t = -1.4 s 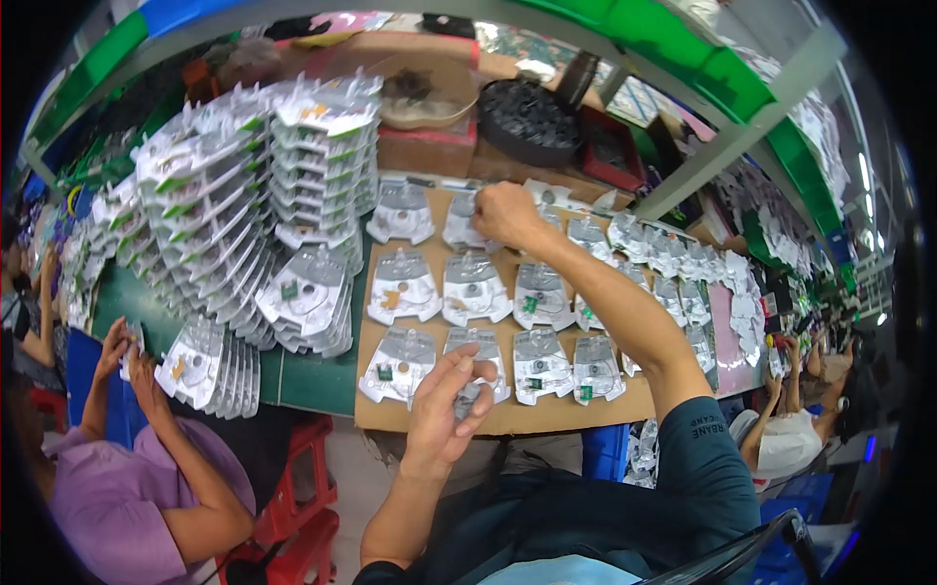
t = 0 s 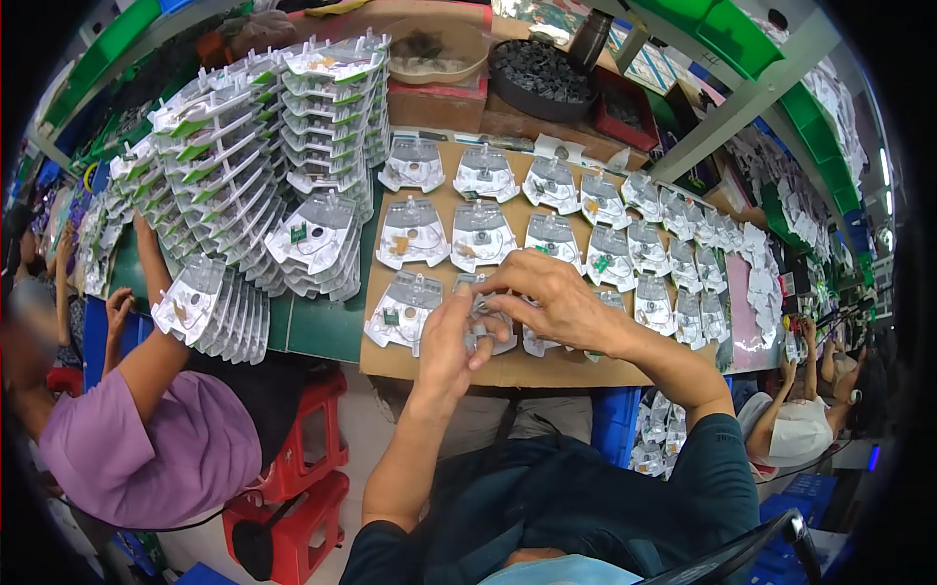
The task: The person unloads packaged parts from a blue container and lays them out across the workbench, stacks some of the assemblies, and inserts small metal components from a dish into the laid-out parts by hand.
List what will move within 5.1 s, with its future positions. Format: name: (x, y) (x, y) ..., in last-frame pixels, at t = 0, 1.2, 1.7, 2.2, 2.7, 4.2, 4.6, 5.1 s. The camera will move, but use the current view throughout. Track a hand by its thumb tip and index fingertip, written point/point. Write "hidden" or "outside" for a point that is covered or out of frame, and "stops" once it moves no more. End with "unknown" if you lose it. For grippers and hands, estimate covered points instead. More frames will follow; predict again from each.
handful of small metal rings: (474, 328) (429, 319) (428, 328) (427, 357) hidden hidden hidden hidden
left hand: (464, 287)/(496, 290) (416, 298)/(446, 300) (412, 305)/(435, 308) (417, 317)/(435, 308) (412, 382)/(414, 360) (410, 382)/(387, 345) (418, 386)/(391, 349) (518, 388)/(491, 320)
right hand: (499, 308)/(490, 293) (416, 151)/(421, 148) (406, 167)/(417, 158) (433, 302)/(438, 291) (410, 231)/(425, 224) (404, 317)/(414, 313) (406, 320)/(413, 307) (526, 393)/(513, 387)

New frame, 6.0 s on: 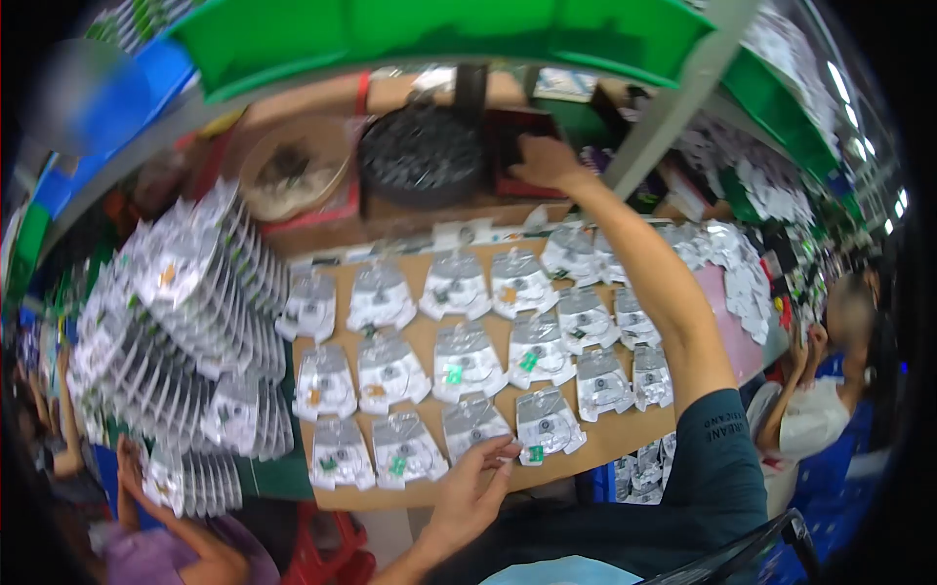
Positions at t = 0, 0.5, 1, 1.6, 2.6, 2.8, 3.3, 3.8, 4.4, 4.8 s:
bunch of small metal springs: hidden hidden hidden (535, 161) (552, 412) (559, 413) (580, 410) (599, 409) (619, 416) (623, 417)
left hand: (510, 468)/(509, 438) (531, 491)/(532, 466) (526, 510)/(528, 483) (511, 389)/(498, 346) (536, 390)/(558, 369) (547, 395)/(559, 376) (580, 394)/(578, 386) (600, 393)/(597, 401) (621, 395)/(620, 413) (630, 397)/(630, 412)
right hand: (515, 166)/(528, 151) (522, 145)/(522, 130) (535, 132)/(535, 127) (536, 147)/(529, 148) (569, 400)/(562, 388) (580, 401)/(573, 387) (607, 396)/(603, 376) (621, 391)/(607, 408) (644, 395)/(629, 403) (652, 396)/(638, 398)

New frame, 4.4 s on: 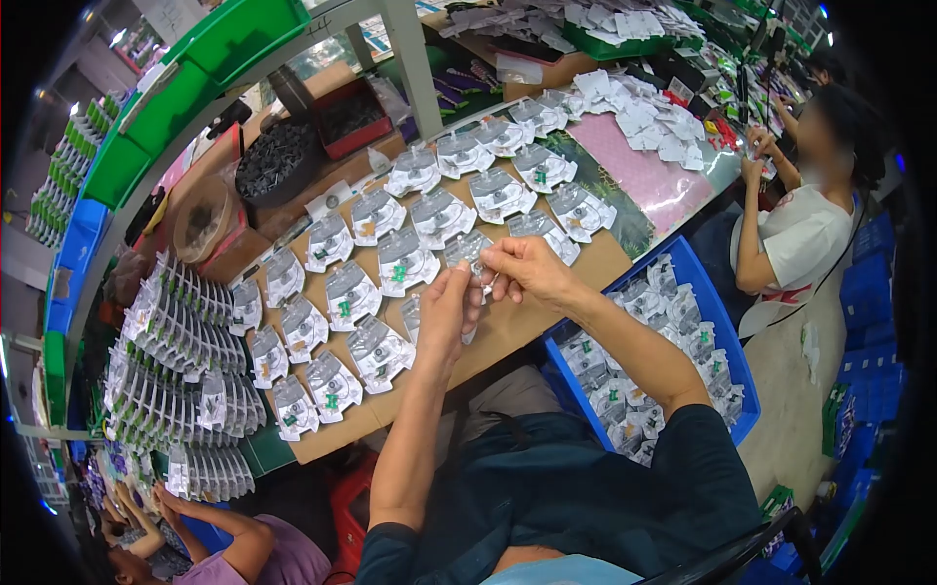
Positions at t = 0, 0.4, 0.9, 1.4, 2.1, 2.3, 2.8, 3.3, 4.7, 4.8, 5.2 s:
bunch of small metal springs: (474, 285) (479, 286) (473, 296) (490, 295) (520, 310) (517, 307) hidden hidden (480, 297) (481, 293) (480, 273)
left hand: (463, 264)/(476, 282) (472, 263)/(489, 278) (468, 269)/(480, 268) (484, 277)/(497, 281) (527, 288)/(532, 280) (524, 288)/(528, 278) (507, 294)/(509, 283) (487, 287)/(488, 293) (474, 269)/(486, 274) (475, 265)/(487, 271) (468, 249)/(482, 247)
right hand: (485, 255)/(485, 270) (495, 252)/(493, 262) (503, 249)/(491, 244) (506, 277)/(502, 268) (601, 217)/(593, 200) (594, 217)/(586, 201) (518, 276)/(522, 295) (506, 282)/(505, 296) (510, 231)/(514, 222) (498, 258)/(499, 248) (502, 161)/(501, 156)

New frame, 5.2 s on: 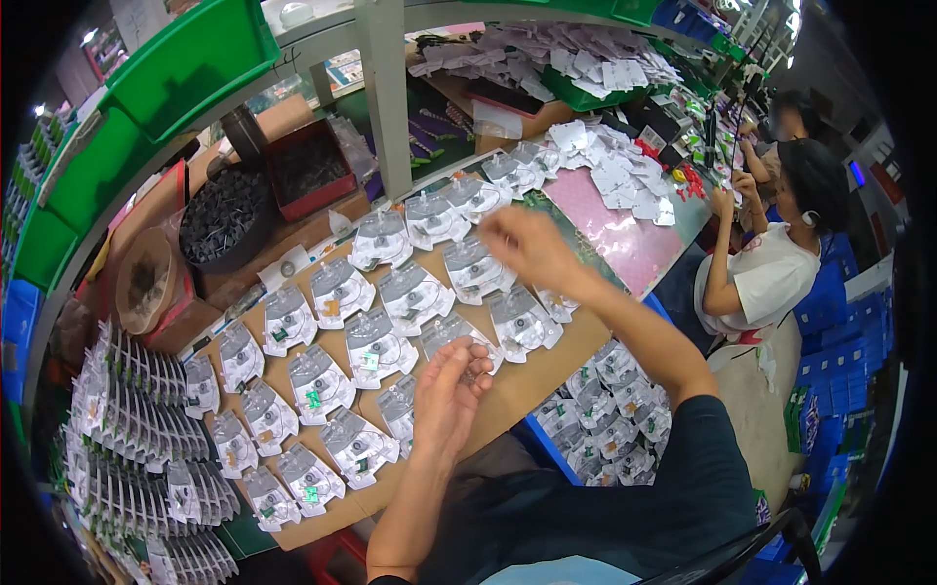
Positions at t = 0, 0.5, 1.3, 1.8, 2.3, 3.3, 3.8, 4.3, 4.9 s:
bunch of small metal springs: (471, 374) (453, 390) (426, 413) (422, 409) (414, 423) (427, 401) (439, 408) hidden hidden
left hand: (458, 350)/(472, 344) (446, 372)/(459, 357) (411, 396)/(418, 377) (409, 389)/(422, 370) (408, 398)/(423, 381) (432, 387)/(444, 371) (447, 400)/(440, 369) (477, 444)/(487, 419) (504, 426)/(517, 413)
right hand: (492, 245)/(489, 237) (490, 201)/(491, 198) (427, 391)/(431, 394) (447, 221)/(446, 214) (438, 221)/(447, 220) (395, 137)/(385, 124) (439, 378)/(437, 371) (479, 442)/(463, 435) (515, 324)/(508, 310)

